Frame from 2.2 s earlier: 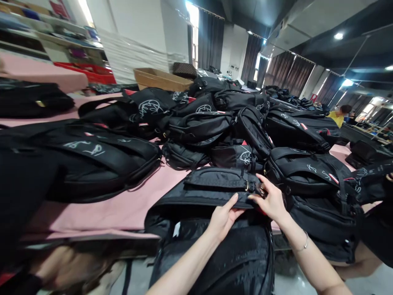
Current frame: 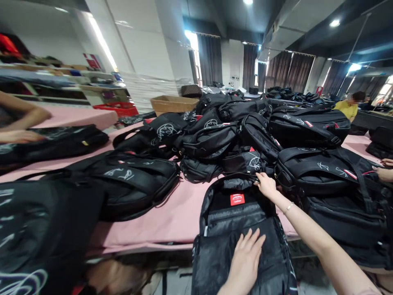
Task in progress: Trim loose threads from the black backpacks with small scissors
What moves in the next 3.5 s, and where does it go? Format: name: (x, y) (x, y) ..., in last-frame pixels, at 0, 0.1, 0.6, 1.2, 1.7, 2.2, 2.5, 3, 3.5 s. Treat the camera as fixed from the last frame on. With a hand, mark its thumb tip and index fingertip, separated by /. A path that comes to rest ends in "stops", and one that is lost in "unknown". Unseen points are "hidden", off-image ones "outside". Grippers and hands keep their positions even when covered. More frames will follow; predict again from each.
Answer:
black backpack with white doodle print: (241, 238) (240, 235) (244, 239) (246, 248) (246, 253) (244, 249) (241, 253) (248, 252) (246, 259)
small red-handled thread scissors: hidden hidden hidden (249, 216) (244, 249) (253, 237) (251, 239) (258, 214) (274, 216)
left hand: (258, 251)/(266, 237) (256, 253)/(263, 239) (230, 198)/(234, 187) (237, 221)/(244, 216) (259, 202)/(251, 199) (229, 184)/(228, 188) (205, 207)/(201, 215) (221, 223)/(230, 222) (220, 240)/(226, 241)
right hand: (258, 183)/(256, 177) (258, 184)/(255, 180) (273, 218)/(266, 215) (258, 211)/(248, 207) (250, 229)/(247, 231) (258, 222)/(253, 220) (253, 222)/(252, 224) (260, 211)/(249, 207) (255, 234)/(253, 236)

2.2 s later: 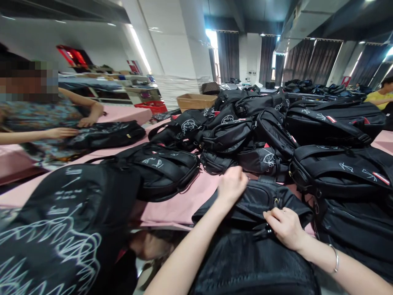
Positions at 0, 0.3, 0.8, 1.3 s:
black backpack with white doodle print: (255, 242) (252, 244) (259, 245) (256, 251)
small red-handled thread scissors: (264, 232) (262, 233) (270, 210) (287, 214)
left hand: (242, 178)/(242, 182) (220, 197)/(216, 204) (234, 214)/(243, 214) (233, 230)/(238, 232)
right hand: (269, 218)/(265, 215) (265, 218)/(264, 219) (272, 207)/(261, 202) (266, 229)/(264, 231)

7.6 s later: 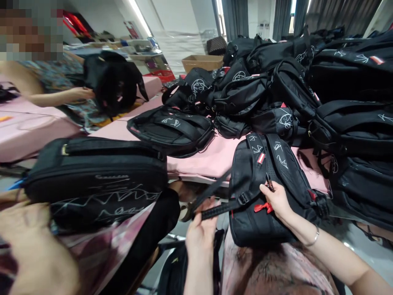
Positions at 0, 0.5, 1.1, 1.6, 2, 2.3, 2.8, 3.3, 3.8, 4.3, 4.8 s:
black backpack with white doodle print: (269, 190) (270, 189) (271, 185) (273, 187) (275, 188) (276, 187) (277, 188) (276, 188) (274, 188) (269, 192) (260, 182)
small red-handled thread scissors: (269, 184) (269, 195) (266, 218) (274, 210) (265, 215) (265, 204) (262, 214) (264, 216) (279, 210) (279, 178) (263, 161)
right hand: (261, 186)/(266, 191) (260, 195)/(265, 198) (267, 225)/(263, 213) (267, 214)/(264, 209) (263, 219)/(259, 214) (254, 212)/(265, 215) (267, 216)/(261, 211) (267, 217)/(261, 216) (272, 212)/(271, 209) (273, 178)/(272, 177) (256, 164)/(257, 163)

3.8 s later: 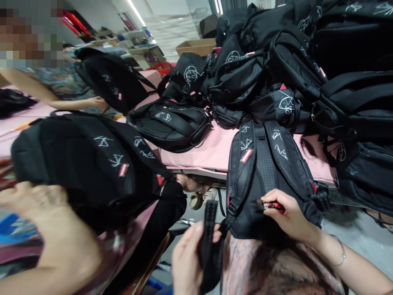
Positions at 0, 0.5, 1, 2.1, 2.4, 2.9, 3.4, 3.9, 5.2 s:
black backpack with white doodle print: (270, 180) (264, 185) (254, 174) (248, 172) (249, 173) (248, 172) (244, 171) (235, 167) (234, 172)
small red-handled thread scissors: (272, 206) (275, 170) (256, 151) (255, 163) (255, 163) (258, 158) (253, 147) (243, 144) (239, 147)
left hand: (206, 221)/(211, 220) (242, 164)/(242, 161) (244, 166)/(246, 159) (240, 168)/(243, 161) (241, 168)/(245, 161) (240, 168)/(244, 161) (234, 170)/(240, 164) (222, 172)/(230, 168) (225, 173)/(229, 169)
right hand: (265, 208)/(263, 205) (267, 170)/(268, 169) (248, 155)/(251, 153) (250, 166)/(255, 167) (251, 164)/(254, 166) (253, 160)/(258, 162) (249, 152)/(255, 151) (241, 151)/(244, 149) (236, 155)/(240, 152)

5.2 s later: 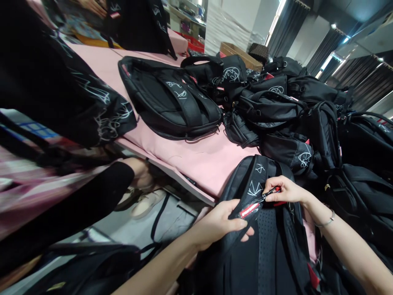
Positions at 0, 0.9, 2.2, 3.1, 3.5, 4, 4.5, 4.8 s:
black backpack with white doodle print: (261, 229) (261, 234) (261, 230) (272, 241) (273, 243) (272, 243) (269, 254) (264, 246)
small red-handled thread scissors: (270, 192) (269, 198) (261, 195) (280, 219) (284, 221) (282, 221) (292, 218) (263, 203)
left hand: (250, 226)/(250, 218) (258, 226)/(255, 218) (244, 202)/(251, 205) (268, 209)/(270, 202) (266, 204)/(277, 205) (265, 202)/(275, 201) (216, 189)/(221, 181) (238, 204)/(239, 196)
right hand: (266, 202)/(266, 197) (263, 212)/(263, 205) (261, 203)/(258, 197) (287, 226)/(284, 217) (291, 231)/(288, 225) (291, 229)/(286, 223) (292, 222)/(289, 214) (270, 204)/(270, 204)

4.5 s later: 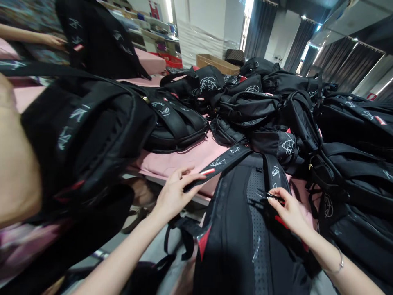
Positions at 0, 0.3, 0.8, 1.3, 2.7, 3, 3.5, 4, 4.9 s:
black backpack with white doodle print: (255, 229) (253, 226) (251, 226) (253, 227) (259, 227) (264, 223) (270, 229) stops
small red-handled thread scissors: (271, 197) (247, 190) (235, 196) (235, 198) (326, 261) (331, 263) (336, 283) (357, 268) (312, 250)
left hand: (200, 185)/(204, 178) (224, 195)/(226, 189) (220, 194)/(222, 196) (222, 195)/(223, 198) (215, 211)/(211, 197) (293, 255)/(285, 240) (290, 228)/(287, 213) (282, 219)/(282, 206) (293, 218)/(292, 206)
right hand: (270, 200)/(269, 195) (253, 190)/(253, 190) (239, 198)/(240, 195) (240, 201)/(241, 198) (326, 273)/(314, 254) (321, 262)/(320, 261) (321, 269)/(318, 272) (335, 273)/(331, 280) (311, 253)/(310, 235)

